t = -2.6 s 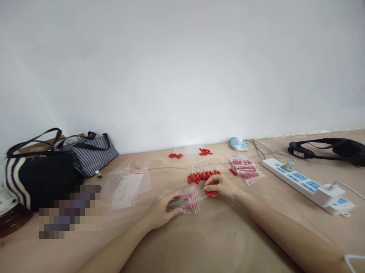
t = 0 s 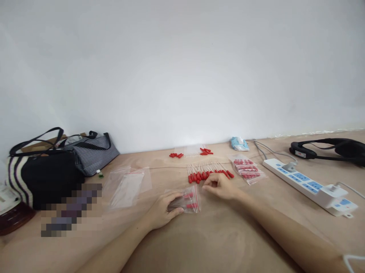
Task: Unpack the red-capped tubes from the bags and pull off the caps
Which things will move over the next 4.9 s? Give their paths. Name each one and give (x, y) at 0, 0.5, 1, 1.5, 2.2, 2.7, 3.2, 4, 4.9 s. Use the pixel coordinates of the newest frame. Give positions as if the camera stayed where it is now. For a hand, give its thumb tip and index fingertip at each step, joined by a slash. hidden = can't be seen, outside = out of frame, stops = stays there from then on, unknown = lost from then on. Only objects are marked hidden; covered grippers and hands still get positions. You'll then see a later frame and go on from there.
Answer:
bunch of red-capped tubes: (188, 202) (189, 205) (194, 202) (198, 199) (195, 180) (180, 175) (182, 175) (185, 176) (186, 175)
left hand: (183, 209)/(185, 196) (183, 210)/(185, 196) (184, 211)/(186, 198) (181, 213)/(183, 197) (188, 180)/(191, 186) (182, 164)/(182, 166) unknown
right hand: (204, 186)/(205, 189) (191, 217)/(191, 205) (196, 206)/(194, 204) (201, 203)/(198, 202) (198, 186)/(194, 181) (201, 199)/(196, 196) (200, 202)/(196, 199) (199, 204)/(196, 199) (197, 208)/(194, 205)

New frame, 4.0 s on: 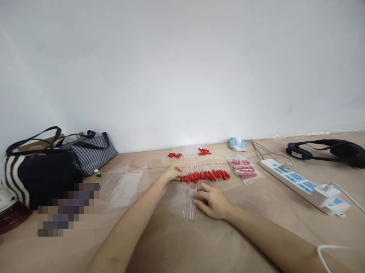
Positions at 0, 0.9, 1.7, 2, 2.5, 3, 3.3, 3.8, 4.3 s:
clear zip bag: (182, 205) (182, 206) (117, 187) (112, 195) (113, 205) stops
clear zip bag: (244, 168) (244, 168) (243, 166) (242, 168) (242, 161) (193, 204) (188, 208) (185, 208) (184, 211)
bunch of red-capped tubes: hidden hidden hidden hidden (242, 159) (194, 209) (188, 214) stops
bunch of red-capped tubes: hidden hidden hidden hidden (247, 154) (195, 191) (187, 200) (187, 201) (189, 206)
left hand: (188, 174)/(182, 172) (180, 196)/(178, 195) (118, 186)/(113, 186) (133, 187)/(131, 179) (158, 191)/(159, 186) (173, 194)/(176, 182) (186, 220)/(189, 194) (190, 197)/(197, 195) (193, 197)/(199, 203)
right hand: (197, 203)/(193, 199) (194, 207)/(191, 205) (239, 166)/(248, 167) (242, 165)/(250, 169) (254, 151)/(253, 152) (199, 181)/(202, 183) (193, 193)/(196, 190) (200, 204)/(197, 191) (200, 204)/(198, 191)

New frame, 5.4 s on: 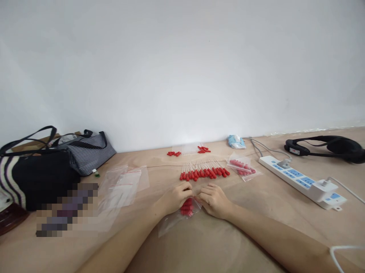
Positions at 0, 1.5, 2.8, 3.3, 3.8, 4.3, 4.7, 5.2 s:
clear zip bag: (180, 212) (185, 211) (195, 204) (195, 204) (192, 199) stops
bunch of red-capped tubes: (185, 212) (180, 215) (190, 209) (186, 206) (168, 200) (161, 206) (146, 202) (175, 174)
bunch of red-capped tubes: (187, 203) (185, 201) (189, 197) (190, 197) (191, 193) stops
left hand: (189, 193)/(192, 200) (175, 205)/(174, 202) (183, 216)/(182, 210) (182, 209)/(185, 209) (157, 196)/(164, 193) (166, 212)/(166, 206) (152, 206)/(145, 206) (181, 168)/(180, 168)
right hand: (198, 199)/(199, 204) (197, 202)/(196, 199) (200, 203)/(194, 198) (199, 202)/(195, 198) (201, 196)/(198, 194) stops

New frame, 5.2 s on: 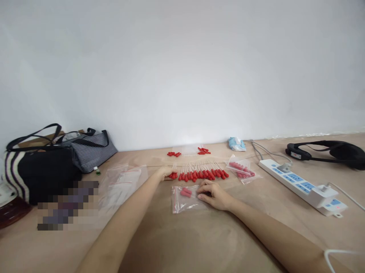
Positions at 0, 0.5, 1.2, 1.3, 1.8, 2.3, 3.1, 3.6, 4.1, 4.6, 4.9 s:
clear zip bag: (190, 199) (190, 200) (190, 199) (190, 199) (191, 200) (192, 200) (190, 202) (190, 202) (187, 206) (116, 185) (119, 186)
bunch of red-capped tubes: (189, 193) (189, 193) (189, 193) (189, 193) (188, 197) (184, 202) (175, 177) stops
left hand: (180, 169)/(180, 169) (176, 170)/(172, 177) (170, 177)/(168, 178) (170, 183)/(169, 185) (182, 203)/(187, 195) (181, 203)/(181, 205) (174, 173)/(179, 171) (175, 179)/(183, 172) (181, 204)/(178, 198) (110, 192)/(111, 190) (116, 190)/(116, 183)
right hand: (199, 197)/(197, 197) (199, 198)/(196, 196) (198, 196)/(195, 198) (198, 197)/(195, 198) (199, 201)/(192, 201) (198, 200)/(193, 198) (198, 201)/(194, 197) (198, 201)/(194, 197) (198, 221)/(191, 207) (198, 219)/(191, 204) (199, 215)/(191, 199)

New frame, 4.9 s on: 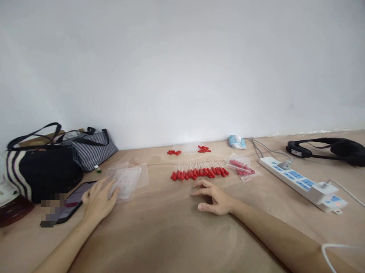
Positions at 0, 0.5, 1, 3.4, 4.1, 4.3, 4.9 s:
clear zip bag: (242, 166) (238, 164) (241, 165) (184, 212) stops
bunch of red-capped tubes: hidden hidden (241, 164) (190, 203) (189, 207) stops
left hand: (117, 188)/(117, 182) (133, 195)/(136, 190) (178, 201)/(182, 201) (191, 199)/(202, 192) (195, 200)/(197, 204) (192, 196)/(195, 204) (193, 199)/(194, 206)
right hand: (199, 212)/(191, 197) (232, 159)/(239, 159) (242, 160)/(247, 163) (199, 209)/(200, 208) (202, 202)/(197, 207) (203, 201)/(200, 206) (200, 202)/(198, 206)

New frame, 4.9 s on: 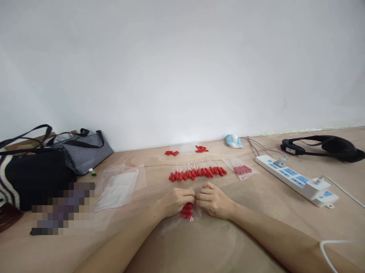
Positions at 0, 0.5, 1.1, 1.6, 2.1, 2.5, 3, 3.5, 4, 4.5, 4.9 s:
clear zip bag: (181, 215) (186, 204) (187, 202) (185, 203) stops
bunch of red-capped tubes: (187, 207) (186, 198) (187, 196) (189, 196) (197, 191) (196, 188) (219, 156) (216, 169) (221, 169) stops
single red-capped tube: hidden (186, 203) (188, 202) (188, 200) (197, 195) (197, 194) (198, 194) (198, 194) (198, 194) (197, 193) hidden
left hand: (192, 200)/(194, 207) (183, 208)/(187, 190) (179, 207)/(182, 192) (178, 205)/(183, 194) (178, 205)/(182, 194) (176, 208)/(180, 195) (174, 208)/(179, 195) (175, 207)/(180, 195) (175, 206)/(179, 194) (177, 210)/(179, 197) (177, 209)/(179, 196)
right hand: (199, 203)/(197, 207) (203, 203)/(200, 206) (194, 213)/(193, 200) (188, 206)/(186, 199) (194, 199)/(192, 193) (199, 190)/(199, 185) (219, 159)/(219, 156) (217, 171)/(209, 167) (202, 189)/(203, 190) (199, 194)/(196, 196) (190, 215)/(188, 208)

